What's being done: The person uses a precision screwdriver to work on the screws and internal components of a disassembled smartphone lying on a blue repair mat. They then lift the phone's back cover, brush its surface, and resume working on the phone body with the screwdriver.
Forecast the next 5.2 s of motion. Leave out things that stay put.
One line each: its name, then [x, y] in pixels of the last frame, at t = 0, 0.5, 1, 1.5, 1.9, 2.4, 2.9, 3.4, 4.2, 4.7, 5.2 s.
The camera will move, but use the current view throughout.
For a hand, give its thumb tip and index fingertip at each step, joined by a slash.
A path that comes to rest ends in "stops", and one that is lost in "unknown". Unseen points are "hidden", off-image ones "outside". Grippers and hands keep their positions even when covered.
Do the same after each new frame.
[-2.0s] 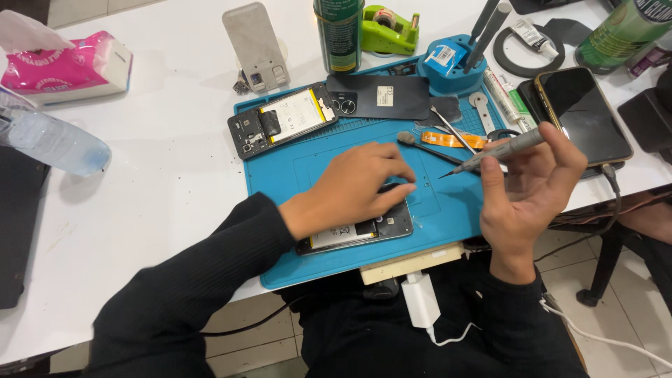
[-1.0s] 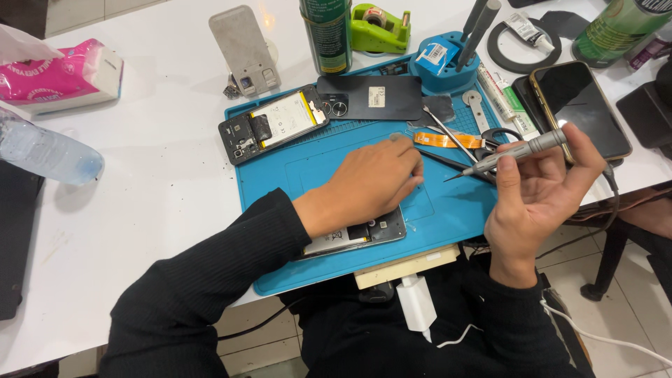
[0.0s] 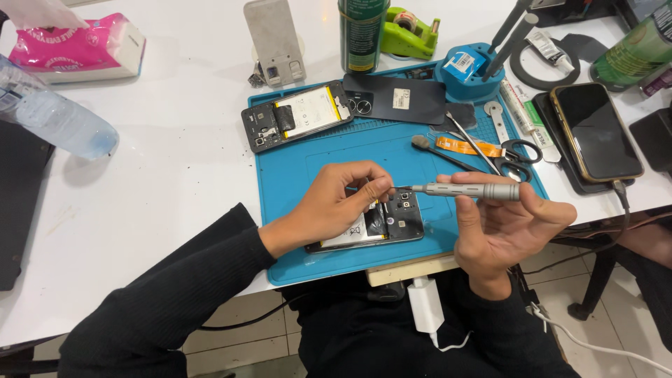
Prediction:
gray precision screwdriver: [464, 190] [462, 197] [451, 205] [438, 218] [425, 217] [415, 225] [417, 228] [419, 231] [491, 173] [489, 171] [515, 172]
left hand: [389, 183]/[391, 194] [391, 201]/[390, 203] [392, 232]/[389, 227] [397, 246]/[398, 238] [395, 242]/[389, 237] [367, 195]/[376, 199] [289, 102]/[317, 125] [287, 95]/[312, 120] [335, 142]/[329, 146] [379, 166]/[379, 159] [374, 145]/[369, 148]
right hand: [463, 189]/[519, 192] [457, 200]/[514, 188] [446, 212]/[494, 187] [435, 229]/[471, 198] [417, 232]/[439, 201] [402, 250]/[417, 218] [419, 260]/[436, 225] [410, 244]/[436, 217] [482, 179]/[527, 165] [483, 176]/[527, 160] [510, 176]/[566, 163]

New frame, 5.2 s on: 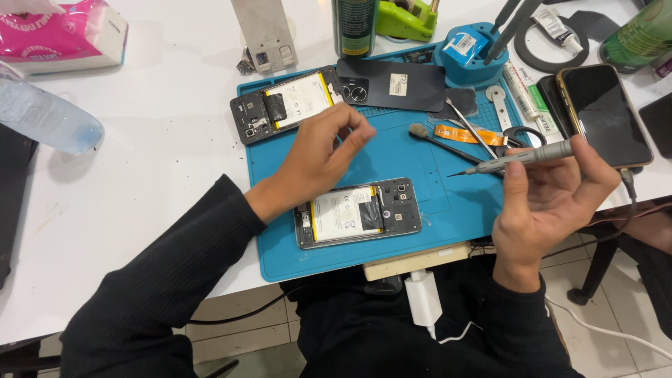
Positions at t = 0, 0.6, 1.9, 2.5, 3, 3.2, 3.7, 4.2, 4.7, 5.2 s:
gray precision screwdriver: [517, 160] [468, 173] [467, 175] [434, 195] [424, 195] [416, 196] [401, 204] [401, 201] [403, 203] [502, 146]
left hand: [371, 133]/[366, 137] [387, 165]/[388, 171] [395, 179]/[394, 182] [398, 205]/[393, 218] [397, 196]/[388, 209] [396, 195]/[386, 210] [364, 147]/[380, 178] [357, 131]/[383, 173] [357, 131]/[381, 169] [407, 174]/[408, 166]
right hand: [512, 164]/[571, 149] [469, 174]/[525, 175] [466, 176]/[522, 170] [432, 206]/[464, 175] [422, 206]/[444, 178] [414, 209]/[431, 182] [396, 222]/[409, 192] [399, 222]/[411, 191] [399, 216]/[412, 194] [491, 152]/[555, 133]

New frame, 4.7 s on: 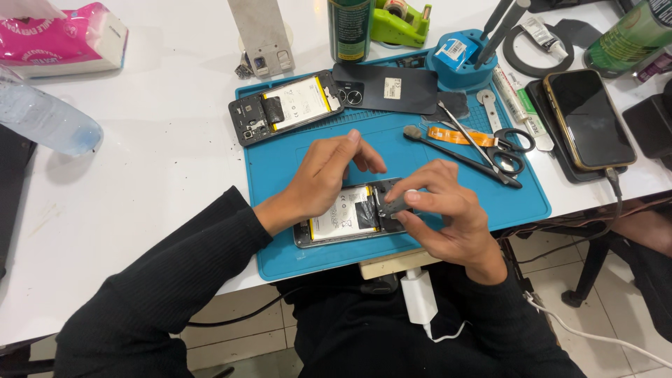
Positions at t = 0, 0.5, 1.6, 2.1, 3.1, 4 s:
gray precision screwdriver: [398, 204] [493, 149] [456, 161] [459, 166] [463, 161] [444, 169]
left hand: [353, 134]/[376, 172] [402, 176]/[403, 169] [366, 141]/[367, 160] [372, 151]/[375, 171] [366, 123]/[367, 150] [375, 146]/[375, 168]
right hand: [395, 217]/[407, 194] [484, 155]/[544, 135] [448, 170]/[504, 156] [454, 172]/[513, 168] [465, 161]/[515, 162] [441, 173]/[492, 173]

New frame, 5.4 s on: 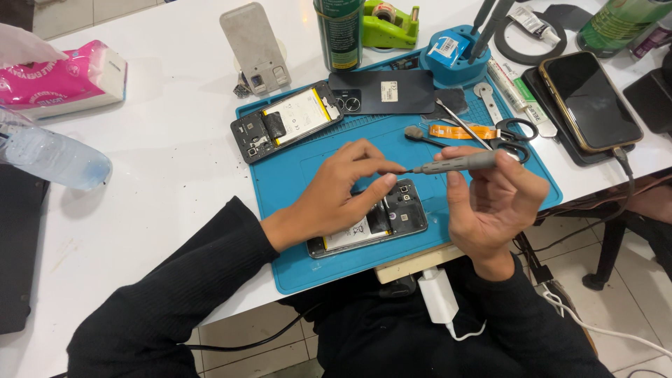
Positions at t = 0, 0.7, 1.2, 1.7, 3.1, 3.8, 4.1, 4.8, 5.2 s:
gray precision screwdriver: [458, 164] [423, 167] [425, 167] [451, 157] [449, 167] [430, 169] [420, 170] [439, 184] [424, 176]
left hand: [390, 182]/[400, 175] [385, 172]/[395, 186] [387, 173]/[398, 182] [401, 184]/[397, 181] [382, 159]/[386, 169] [378, 157]/[398, 183] [381, 157]/[393, 181] [377, 143]/[399, 172] [380, 142]/[400, 173]
right hand: [452, 173]/[498, 153] [420, 178]/[437, 149] [423, 178]/[443, 154] [448, 166]/[487, 143] [445, 172]/[496, 161] [429, 181]/[459, 153] [421, 182]/[438, 155] [410, 180]/[422, 166] [403, 181]/[434, 152]

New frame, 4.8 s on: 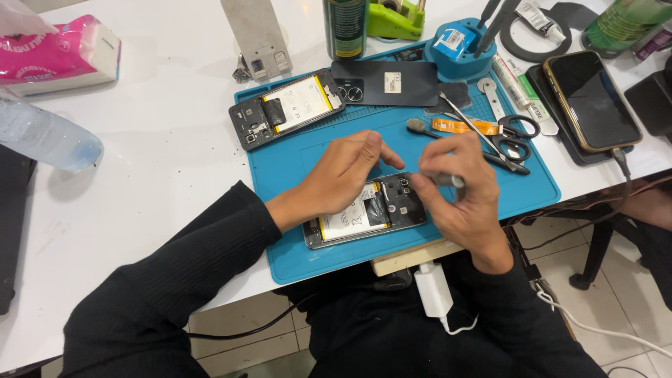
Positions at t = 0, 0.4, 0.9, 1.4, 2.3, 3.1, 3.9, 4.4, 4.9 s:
gray precision screwdriver: [438, 180] [423, 170] [418, 153] [416, 158] [420, 153] [414, 156] [440, 170] [439, 158] [422, 165]
left hand: [377, 135]/[398, 166] [380, 135]/[398, 167] [382, 136]/[398, 165] [381, 137]/[397, 168] [300, 40]/[369, 93] outside/[330, 63] [346, 100]/[372, 138] [394, 165]/[405, 162] [391, 159]/[400, 169]
right hand: [408, 175]/[421, 160] [402, 174]/[436, 146] [409, 161]/[427, 121] [415, 173]/[422, 130] [418, 176]/[435, 133] [408, 173]/[417, 140] [432, 177]/[435, 170] [421, 160]/[429, 153] [406, 164]/[408, 155]

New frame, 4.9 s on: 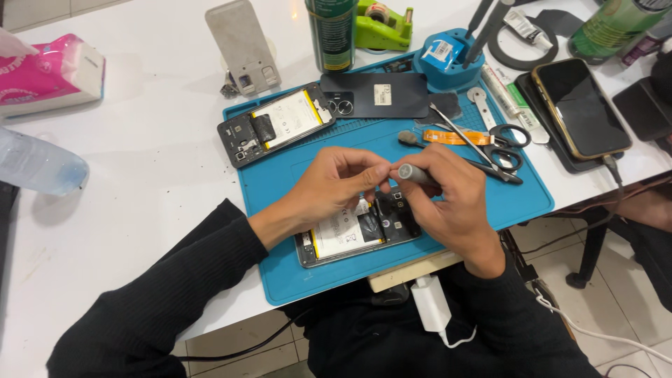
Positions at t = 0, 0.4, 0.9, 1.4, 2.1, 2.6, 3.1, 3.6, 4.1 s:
gray precision screwdriver: [415, 174] [415, 177] [448, 158] [483, 176] [457, 181] [458, 176] [448, 174] [432, 182] [433, 186]
left hand: [384, 169]/[394, 179] [383, 172]/[388, 183] [364, 135]/[367, 161] [379, 161]/[388, 173] [376, 161]/[382, 177] [379, 171]/[383, 180] [401, 231]/[402, 209] [399, 230]/[403, 206] [373, 169]/[370, 155]
right hand: [399, 173]/[401, 165] [393, 178]/[396, 167] [423, 161]/[445, 128] [491, 185]/[530, 164] [461, 182]/[472, 173] [447, 173]/[509, 164] [433, 187]/[477, 150] [426, 195]/[451, 162] [423, 204]/[448, 173]

